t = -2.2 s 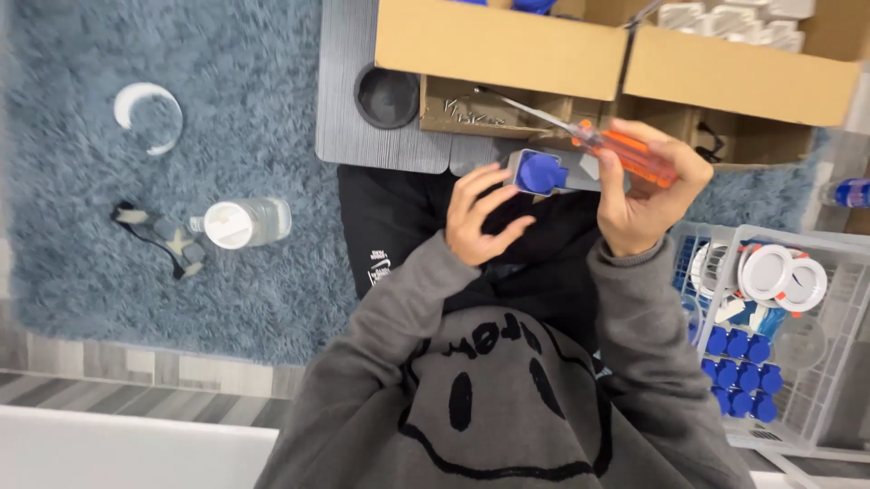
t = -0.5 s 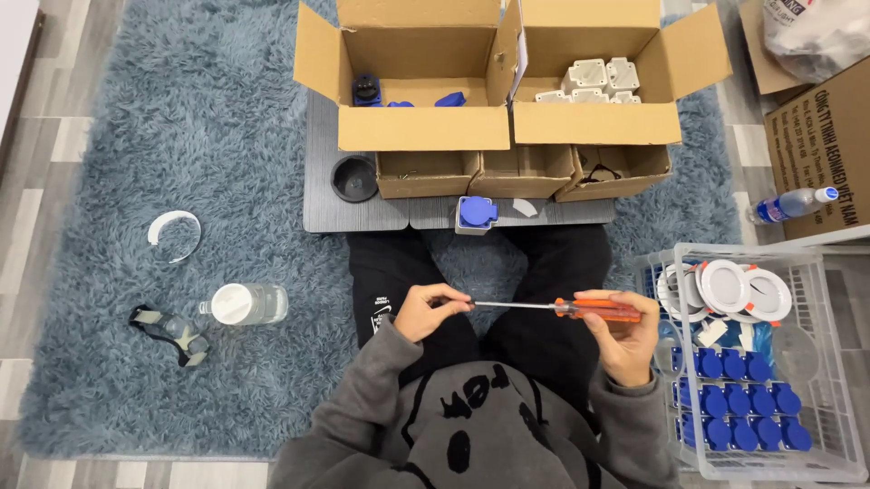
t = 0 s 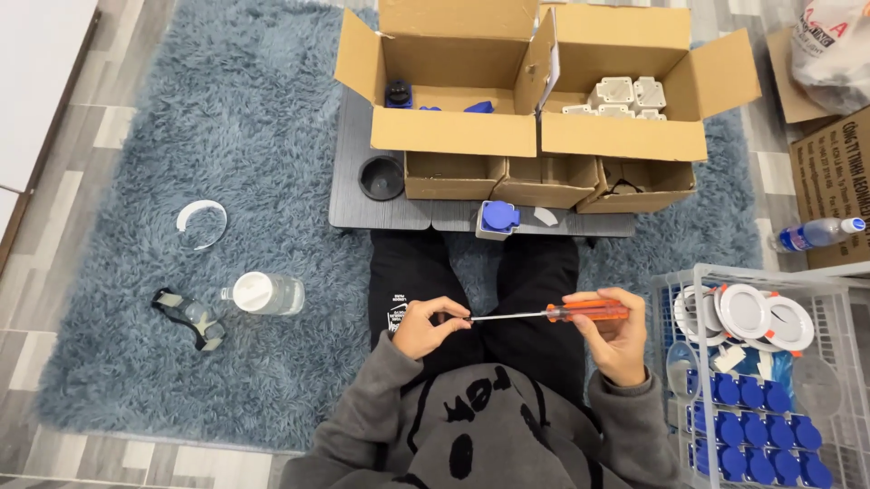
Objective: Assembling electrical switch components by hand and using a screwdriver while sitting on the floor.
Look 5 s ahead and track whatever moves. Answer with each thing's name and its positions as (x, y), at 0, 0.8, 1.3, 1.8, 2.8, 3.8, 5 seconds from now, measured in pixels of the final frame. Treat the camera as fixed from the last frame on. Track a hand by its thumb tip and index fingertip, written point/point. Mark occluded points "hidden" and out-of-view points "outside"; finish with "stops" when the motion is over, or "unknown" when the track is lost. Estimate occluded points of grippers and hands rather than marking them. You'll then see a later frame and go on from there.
orange-handled screwdriver: (557, 314) (566, 287) (645, 318) (685, 327) (567, 292) (539, 312) (547, 298)
blue-capped socket with white housing: (498, 219) (498, 219) (485, 214) (471, 271) (494, 291) stops
small metal screw: (468, 319) (473, 309) (551, 330) (585, 320) hidden hidden hidden
left hand: (472, 324)/(470, 313) (465, 232)/(462, 216) (454, 213)/(467, 216) (444, 263)/(458, 261) (505, 317)/(492, 286) (505, 305)/(497, 278) (507, 308)/(496, 278)
right hand: (577, 314)/(603, 286) (593, 284)/(630, 253) (676, 316)/(714, 292) (716, 332)/(777, 310) (575, 300)/(619, 273) (536, 320)/(537, 272) (561, 307)/(561, 263)

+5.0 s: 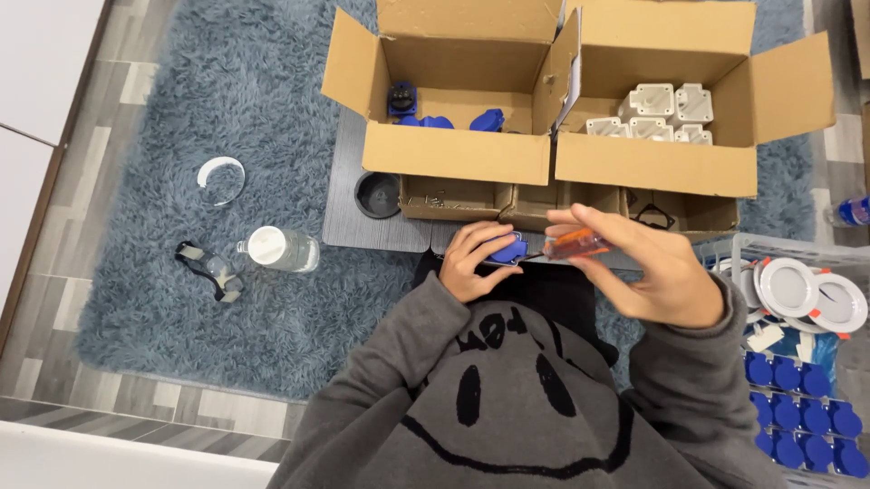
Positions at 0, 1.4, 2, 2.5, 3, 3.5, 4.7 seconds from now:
right hand: (576, 259)/(577, 207) (536, 245)/(548, 205) (573, 268)/(544, 226) (540, 247)/(558, 210) (581, 265)/(554, 227) (514, 252)/(549, 206) (520, 266)/(530, 210)

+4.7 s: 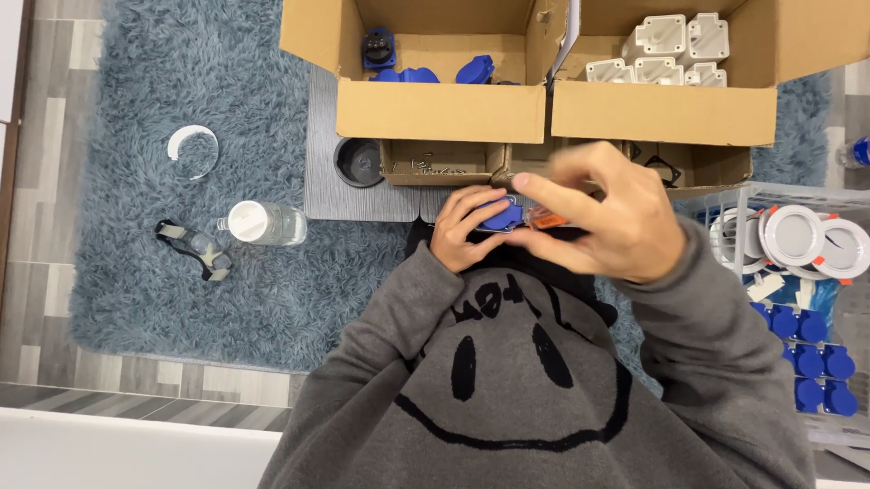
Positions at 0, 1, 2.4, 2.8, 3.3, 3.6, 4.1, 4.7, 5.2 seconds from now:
orange-handled screwdriver: (542, 217) (539, 222) (507, 162) (519, 164) (522, 167) (522, 167) (551, 175) (576, 203) (587, 214)
small metal screw: hidden hidden hidden hidden hidden hidden (446, 154) (449, 173) (447, 186)
left hand: (514, 233)/(506, 200) (516, 231)/(506, 201) (516, 229)/(507, 196) (503, 236)/(494, 201) (437, 190)/(435, 174) (424, 192)/(433, 193) (440, 186)/(433, 176) (443, 175)/(445, 169) (434, 188)/(438, 181)
right hand: (512, 237)/(521, 176) (540, 237)/(539, 182) (520, 167)/(545, 146) (531, 170)/(563, 146) (533, 171)/(566, 147) (539, 173)/(572, 149) (579, 188)/(622, 171) (612, 216)/(661, 205) (632, 229)/(682, 217)

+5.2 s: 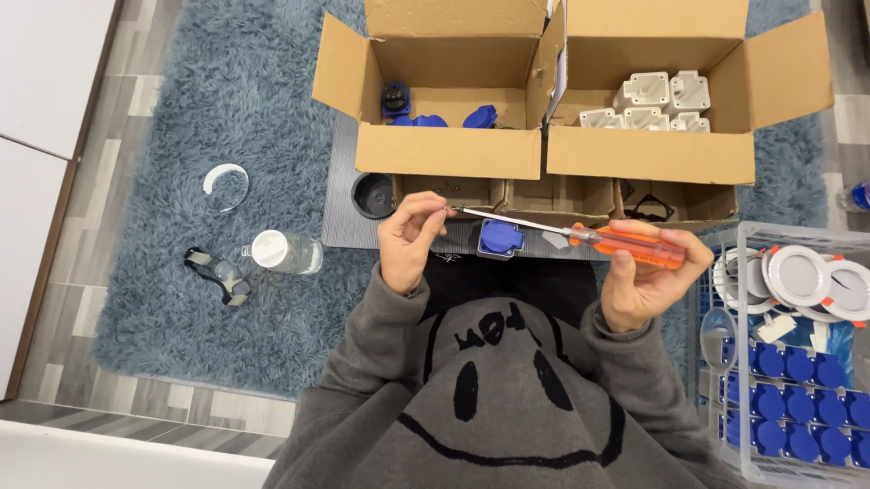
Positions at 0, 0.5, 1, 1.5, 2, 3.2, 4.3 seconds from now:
orange-handled screwdriver: (582, 235) (574, 238) (569, 242) (582, 247) (502, 257) (477, 215) (485, 220)
small metal screw: (453, 209) (447, 214) (446, 217) (462, 246) hidden hidden hidden
left hand: (441, 213)/(445, 205) (436, 216)/(440, 206) (436, 218)/(435, 211) (453, 240)/(452, 222) (512, 278)/(512, 228) (481, 224)/(472, 194) (484, 234)/(498, 193)
right hand: (624, 248)/(669, 237) (614, 250)/(657, 238) (601, 256)/(652, 239) (617, 255)/(680, 227) (488, 282)/(510, 242) (493, 257)/(507, 238) (494, 255)/(507, 237)

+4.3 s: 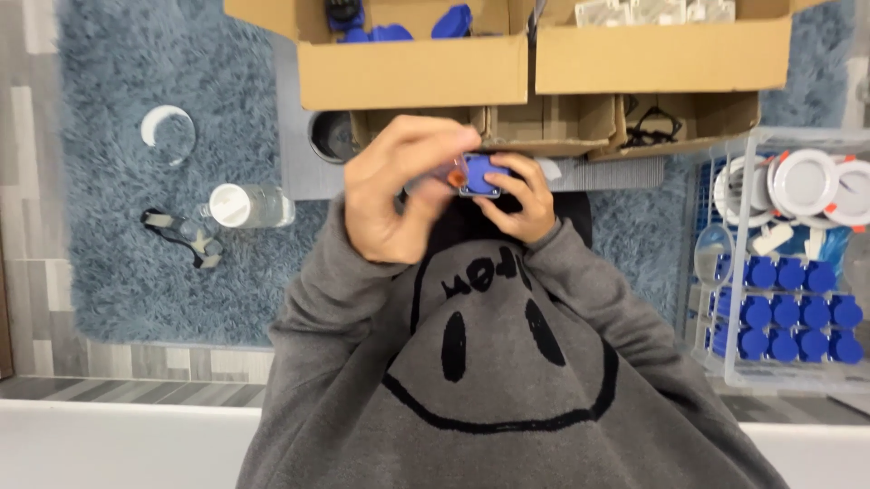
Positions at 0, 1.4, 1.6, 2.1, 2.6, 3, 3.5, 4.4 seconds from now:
left hand: (453, 193)/(467, 137) (454, 197)/(469, 136) (456, 179)/(459, 127) (458, 177)/(460, 123) (450, 170)/(461, 126) (459, 179)/(459, 132) (464, 195)/(460, 134) (459, 193)/(476, 133)

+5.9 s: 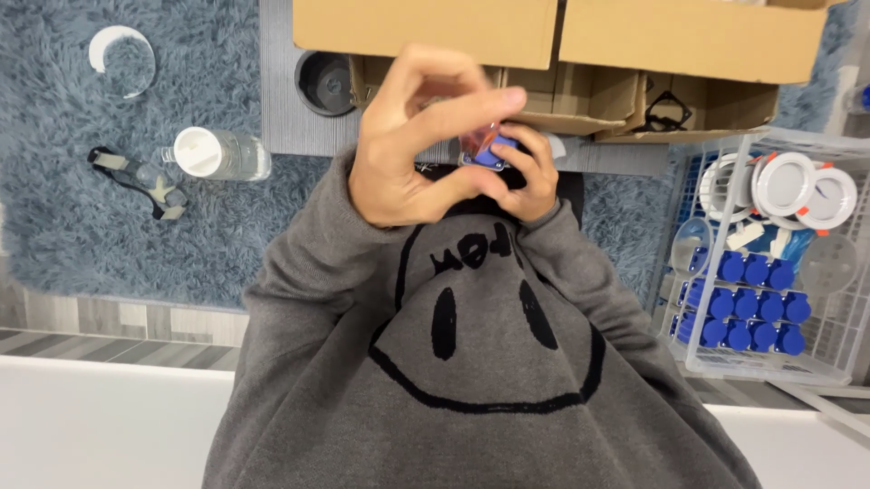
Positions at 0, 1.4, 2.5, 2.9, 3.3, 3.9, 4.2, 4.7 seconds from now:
orange-handled screwdriver: (478, 141) (487, 144) (488, 137) (488, 144) (492, 140) (491, 142) (444, 132) (369, 73)
left hand: (494, 162)/(508, 98) (505, 184)/(525, 98) (510, 158)/(525, 85) (512, 163)/(526, 90) (506, 154)/(532, 95) (505, 158)/(526, 95) (480, 148)/(481, 89) (394, 83)/(320, 42)

